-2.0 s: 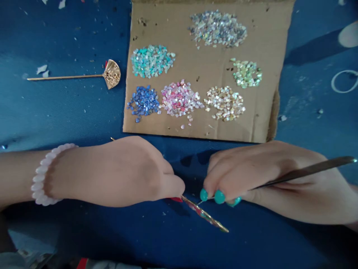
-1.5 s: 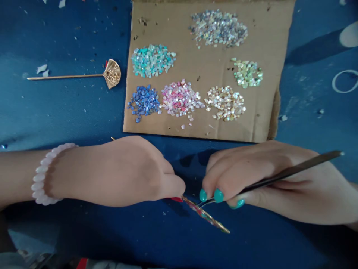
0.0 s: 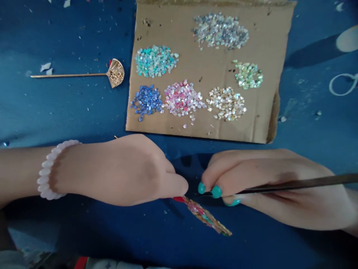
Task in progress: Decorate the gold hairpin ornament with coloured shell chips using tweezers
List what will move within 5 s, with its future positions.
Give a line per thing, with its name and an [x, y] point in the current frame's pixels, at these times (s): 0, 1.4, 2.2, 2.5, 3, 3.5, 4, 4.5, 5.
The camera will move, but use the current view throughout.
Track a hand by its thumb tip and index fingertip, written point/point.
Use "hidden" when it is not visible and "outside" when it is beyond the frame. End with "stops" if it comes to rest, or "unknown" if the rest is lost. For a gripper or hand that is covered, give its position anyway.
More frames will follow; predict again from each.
gold hairpin with shell-decorated ornament: [195, 208] [192, 215] [192, 217] stops
metal tweezers: [282, 186] [263, 188] [264, 191] [268, 190] [268, 194] [268, 195] stops
left hand: [153, 178]/[154, 189] [163, 179]/[156, 194] [168, 183]/[156, 193] [161, 179]/[155, 194] [159, 178]/[154, 194] [161, 180]/[154, 192] [159, 178]/[154, 194] [167, 183]/[156, 194] [165, 183]/[156, 195]
right hand: [224, 195]/[222, 205] [218, 201]/[222, 220] [219, 203]/[222, 220] [226, 205]/[223, 221] [234, 202]/[223, 224] [234, 203]/[224, 224] [235, 207]/[225, 224] [229, 208]/[223, 224] [232, 205]/[223, 220]

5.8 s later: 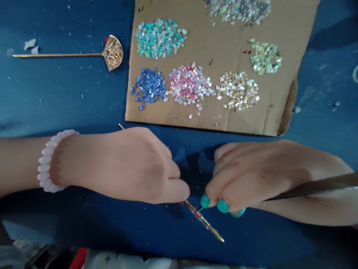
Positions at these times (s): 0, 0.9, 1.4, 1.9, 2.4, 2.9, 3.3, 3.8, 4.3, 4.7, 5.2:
right hand: [244, 206]/[234, 221] [234, 204]/[231, 218] [243, 201]/[235, 219] [246, 201]/[232, 219] [236, 203]/[231, 218] [232, 205]/[232, 221] [232, 208]/[232, 223] [229, 203]/[228, 219] [241, 203]/[230, 218] [244, 208]/[235, 219] [233, 204]/[230, 215]

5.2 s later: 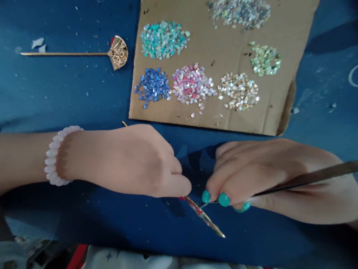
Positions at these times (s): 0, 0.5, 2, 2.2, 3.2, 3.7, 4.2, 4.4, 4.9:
gold hairpin with shell-decorated ornament: [196, 208] [196, 208] [193, 202] [193, 195] [183, 158] [184, 159] [185, 156] [184, 155] [182, 163]
metal tweezers: [284, 186] [282, 186] hidden hidden [308, 166] [295, 174] [297, 167] [297, 164] [314, 167]
left hand: [165, 174]/[158, 182] [166, 173]/[158, 183] [168, 174]/[162, 178] [172, 172]/[162, 172] [158, 162]/[163, 148] [160, 167]/[167, 152] [164, 164]/[169, 149] [167, 163]/[171, 148] [171, 175]/[165, 170]
right hand: [234, 199]/[231, 209] [226, 196]/[231, 211] [253, 200]/[266, 191] [269, 200]/[277, 187] [259, 173]/[214, 150] [241, 174]/[217, 160] unknown

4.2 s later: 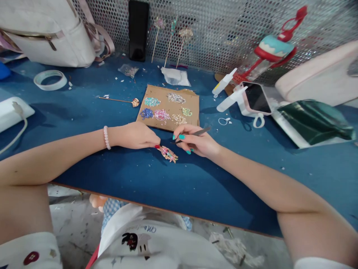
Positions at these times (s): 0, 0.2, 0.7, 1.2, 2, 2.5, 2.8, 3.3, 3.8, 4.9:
gold hairpin with shell-decorated ornament: [163, 150] [162, 150] [158, 141] [159, 141] [164, 142] stops
metal tweezers: [193, 136] [194, 136] [194, 133] [188, 155] [189, 152] [186, 151] [187, 150] stops
left hand: [151, 153]/[155, 147] [153, 152]/[156, 146] [153, 145]/[151, 149] [154, 149]/[168, 147] [160, 149]/[174, 147] [161, 148]/[173, 147] [163, 148]/[174, 146] [164, 150]/[177, 144] [164, 152]/[176, 144] [164, 153]/[176, 146]

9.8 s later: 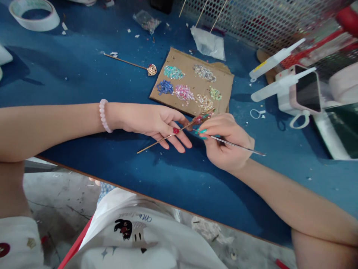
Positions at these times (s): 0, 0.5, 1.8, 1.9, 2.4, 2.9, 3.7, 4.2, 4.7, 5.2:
left hand: [176, 142]/[194, 134] [179, 140]/[196, 134] [182, 139]/[194, 134] [181, 140]/[194, 134] [180, 140]/[195, 135] [183, 140]/[198, 133] stops

